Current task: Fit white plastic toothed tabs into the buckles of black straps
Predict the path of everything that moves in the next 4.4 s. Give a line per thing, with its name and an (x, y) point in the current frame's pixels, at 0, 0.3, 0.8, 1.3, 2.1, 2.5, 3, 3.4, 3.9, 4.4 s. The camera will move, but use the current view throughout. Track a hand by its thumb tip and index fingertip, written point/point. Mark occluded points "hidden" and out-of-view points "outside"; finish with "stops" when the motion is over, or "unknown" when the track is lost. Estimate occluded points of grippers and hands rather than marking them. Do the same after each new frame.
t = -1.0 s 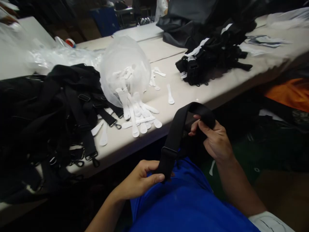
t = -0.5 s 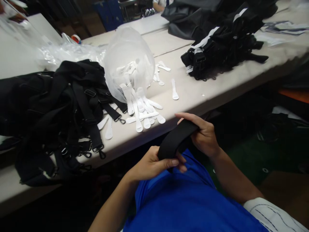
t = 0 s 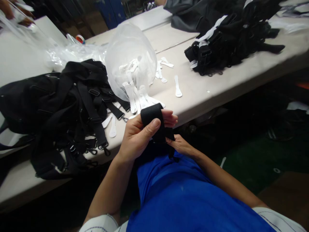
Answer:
black strap with metal buckle: (157, 124) (171, 124) (161, 120) (157, 125) (183, 163) (168, 143) (167, 135) (158, 144) (138, 160) (140, 169)
left hand: (161, 117)/(172, 112) (168, 121)/(175, 117) (168, 111)/(167, 98) (157, 103)/(153, 103) (165, 130)/(175, 127) (158, 140)/(172, 140) (172, 147)/(168, 131) (155, 142)/(162, 137) (142, 160)/(145, 156) (137, 174)/(142, 170)
right hand: (165, 138)/(166, 145) (168, 135)/(168, 139) (165, 131)/(157, 146) (163, 137)/(156, 152) (186, 187)/(183, 186) (163, 126)/(157, 128) (166, 117)/(162, 119) (156, 131)/(152, 128) (132, 149)/(142, 155) (114, 127)/(113, 128)

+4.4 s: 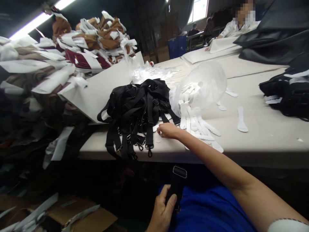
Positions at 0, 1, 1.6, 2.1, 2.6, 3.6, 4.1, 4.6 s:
black strap with metal buckle: (177, 188) (188, 176) (198, 181) (211, 193) (214, 193) (220, 206) stops
white toothed plastic tab: (158, 136) (176, 170) (189, 166) (201, 180) (215, 193) (222, 198) (222, 198) (221, 194)
left hand: (175, 192)/(177, 191) (188, 177)/(180, 160) (199, 182)/(197, 178) (212, 194)/(206, 185) (218, 193)/(212, 184) (215, 196)/(218, 194) (218, 188)/(220, 194) (218, 190)/(221, 196)
right hand: (162, 134)/(160, 135) (189, 171)/(191, 180) (206, 186)/(202, 188) (227, 207)/(224, 205) (228, 210)/(224, 203) (222, 193)/(221, 195) (219, 191)/(221, 197) (222, 193)/(220, 191)

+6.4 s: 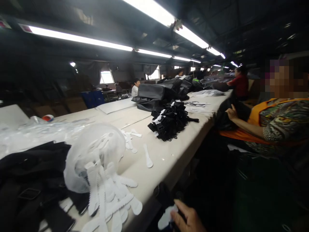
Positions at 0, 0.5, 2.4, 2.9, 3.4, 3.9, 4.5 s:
right hand: (171, 210)/(167, 206) (146, 115)/(146, 113) unknown

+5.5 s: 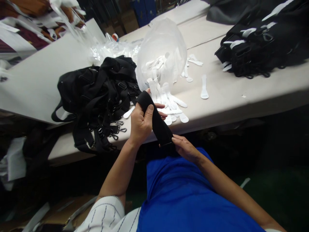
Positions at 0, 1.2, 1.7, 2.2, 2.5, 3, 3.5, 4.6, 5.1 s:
black strap with metal buckle: (156, 121) (179, 136) (183, 142) (162, 149) (152, 159) (150, 157) (157, 151) (172, 144) (182, 138)
white toothed plastic tab: (158, 117) (158, 117) (158, 117) (158, 117) (158, 117) (155, 119) (162, 131) (183, 145) (173, 124)
left hand: (155, 105)/(151, 90) (175, 144)/(175, 130) (173, 141)/(180, 131) (161, 149)/(164, 148) (152, 159)/(154, 156) (150, 157)/(152, 155) unknown
right hand: (173, 139)/(163, 138) (181, 121)/(178, 120) (182, 128)/(179, 125) (187, 141)/(182, 137) unknown

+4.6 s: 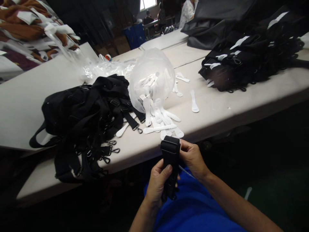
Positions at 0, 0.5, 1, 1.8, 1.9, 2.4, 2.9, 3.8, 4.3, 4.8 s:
black strap with metal buckle: (170, 164) (180, 158) (175, 159) (172, 158) (171, 152) (163, 150) (169, 149) (182, 178) (189, 187) (191, 185)
white toothed plastic tab: (182, 168) (169, 144) (169, 146) (161, 136) (161, 141) (169, 156) (158, 145) (181, 166) (193, 174) (195, 176)
white toothed plastic tab: hidden (182, 138) (189, 144) (179, 127) (179, 125) (177, 118) stops
left hand: (172, 163)/(174, 163) (175, 161)/(176, 156) (175, 161)/(174, 153) (169, 158)/(169, 150) (170, 157)/(170, 152) (163, 155)/(162, 148) (168, 155)/(151, 140) (186, 171)/(184, 163) (195, 181)/(191, 171) (189, 169)/(191, 173)
right hand: (171, 148)/(177, 154) (177, 150)/(178, 152) (172, 148)/(178, 149) (167, 136)/(172, 136) (167, 144)/(172, 145) (168, 105)/(173, 98) (173, 156)/(171, 155) (188, 171)/(183, 171) (190, 169)/(191, 173) (190, 170)/(194, 176)

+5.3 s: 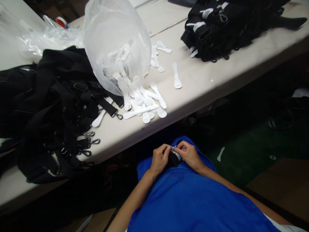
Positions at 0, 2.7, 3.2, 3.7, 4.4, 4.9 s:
black strap with metal buckle: hidden (50, 114) (3, 105) (96, 146) (119, 143) (154, 143)
left hand: (171, 147)/(173, 150) (67, 119)/(60, 117) (30, 113)/(40, 113) (138, 209)/(153, 176) (33, 187)/(77, 147) (125, 148)/(132, 149)

